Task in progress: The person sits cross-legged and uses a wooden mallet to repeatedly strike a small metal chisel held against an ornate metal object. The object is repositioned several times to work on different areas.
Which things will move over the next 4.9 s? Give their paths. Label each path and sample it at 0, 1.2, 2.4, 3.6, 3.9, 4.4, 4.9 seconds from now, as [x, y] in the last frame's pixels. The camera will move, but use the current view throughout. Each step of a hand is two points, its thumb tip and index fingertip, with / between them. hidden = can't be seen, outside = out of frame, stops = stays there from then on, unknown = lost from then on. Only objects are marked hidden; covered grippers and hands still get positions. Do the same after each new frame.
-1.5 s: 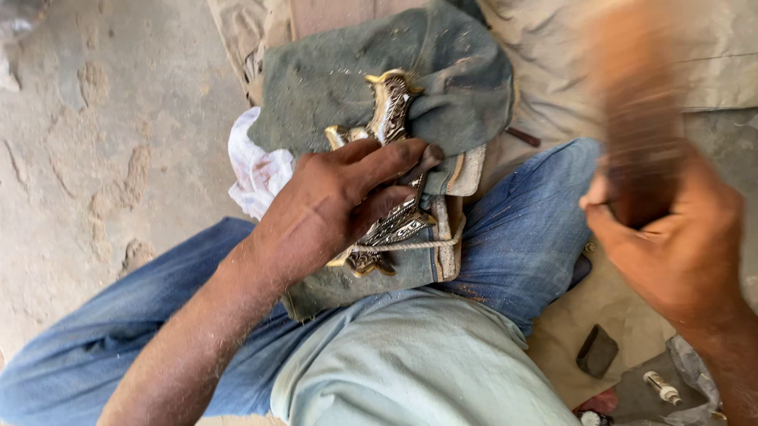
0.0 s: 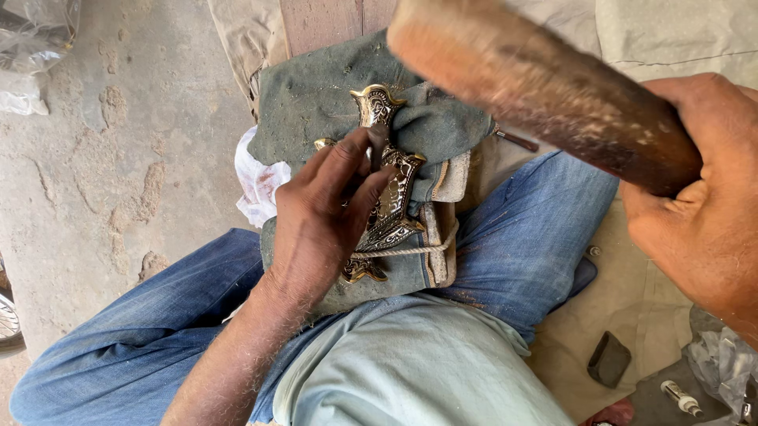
wooden mallet: [545, 95] [602, 104] [526, 147] [481, 107] [669, 185] [528, 221] [648, 241]
small metal chisel: [375, 149] [397, 147] [407, 152] [400, 147] [421, 164] [432, 188] [450, 171]
left hand: [389, 181]/[373, 131] [396, 185]/[392, 134] [400, 182]/[411, 133] [405, 175]/[400, 123] [418, 189]/[430, 144] [422, 205]/[456, 166] [433, 202]/[453, 160]
right hand: [618, 160]/[631, 106] [578, 175]/[598, 145] [591, 190]/[590, 153] [561, 172]/[557, 111] [610, 190]/[676, 106] [544, 289]/[567, 265] [546, 273]/[582, 237]

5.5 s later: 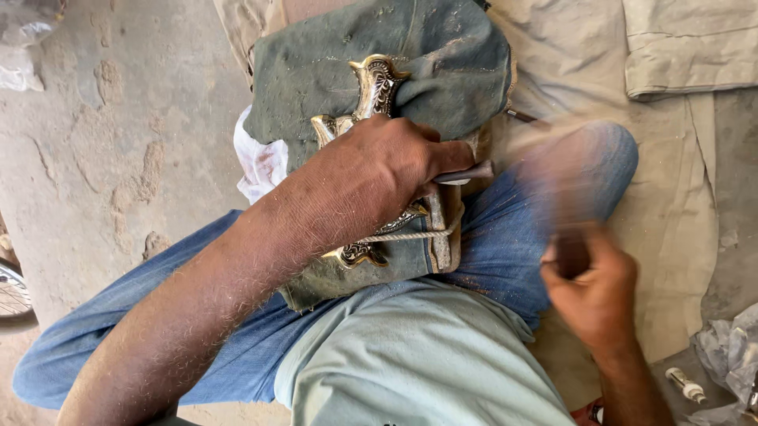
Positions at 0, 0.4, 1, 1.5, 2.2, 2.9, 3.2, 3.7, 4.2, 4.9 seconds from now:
wooden mallet: [568, 201] [628, 224] [690, 234] [668, 228] [596, 216] [694, 185] [672, 18] [458, 83] [539, 117] [501, 162]
small metal chisel: [459, 174] [450, 149] [447, 156] [438, 172] [458, 197] [359, 136] [361, 135] [361, 145] [373, 156] [350, 186]
left hand: [435, 184]/[478, 160] [438, 178]/[471, 136] [429, 180]/[449, 142] [421, 195]/[449, 152] [449, 193]/[477, 191] [380, 171]/[351, 154] [377, 176]/[361, 128] [380, 181]/[361, 140] [382, 189]/[372, 148] [381, 197]/[356, 180]
right hand: [543, 257]/[551, 245] [516, 264]/[536, 255] [595, 232]/[636, 225] [581, 250]/[613, 240] [517, 245]/[528, 253] [601, 207]/[664, 140] [581, 119]/[615, 59] [599, 135]/[593, 72] [646, 138]/[648, 92] [689, 194]/[660, 130]

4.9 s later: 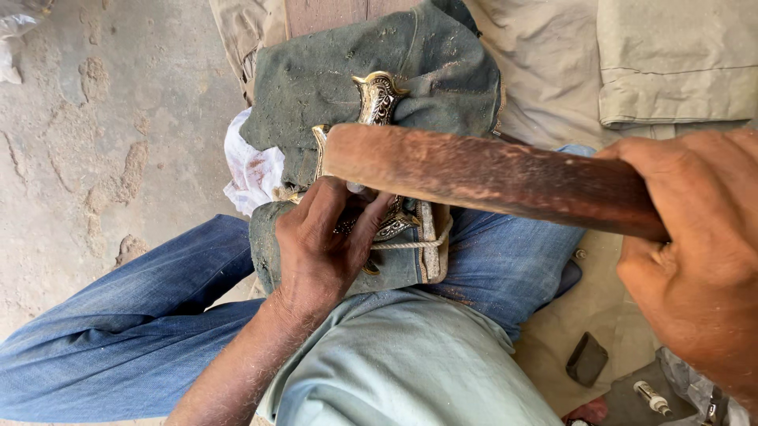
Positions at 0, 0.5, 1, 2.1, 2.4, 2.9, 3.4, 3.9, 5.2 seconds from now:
wooden mallet: [497, 178] [682, 94] [671, 109] [616, 252] [606, 252] [524, 258] [633, 296] [638, 337] [610, 320]
small metal chisel: [356, 191] [368, 180] [383, 178] [429, 207] [426, 212] [428, 219] [432, 227] [436, 232] [428, 239]
left hand: [384, 203]/[363, 185] [387, 199]/[372, 171] [391, 210]/[381, 161] [416, 226]/[444, 191] [421, 229]/[452, 197] [416, 229]/[453, 205] [415, 220]/[462, 214] [422, 228]/[450, 224] [421, 220]/[460, 229]
right hand: [655, 216]/[635, 159] [621, 196]/[633, 145] [609, 199]/[635, 170] [510, 306]/[529, 292] [512, 300]/[538, 285] [508, 296]/[533, 284] [515, 289]/[533, 291] [523, 288]/[537, 299] [515, 294]/[537, 292]

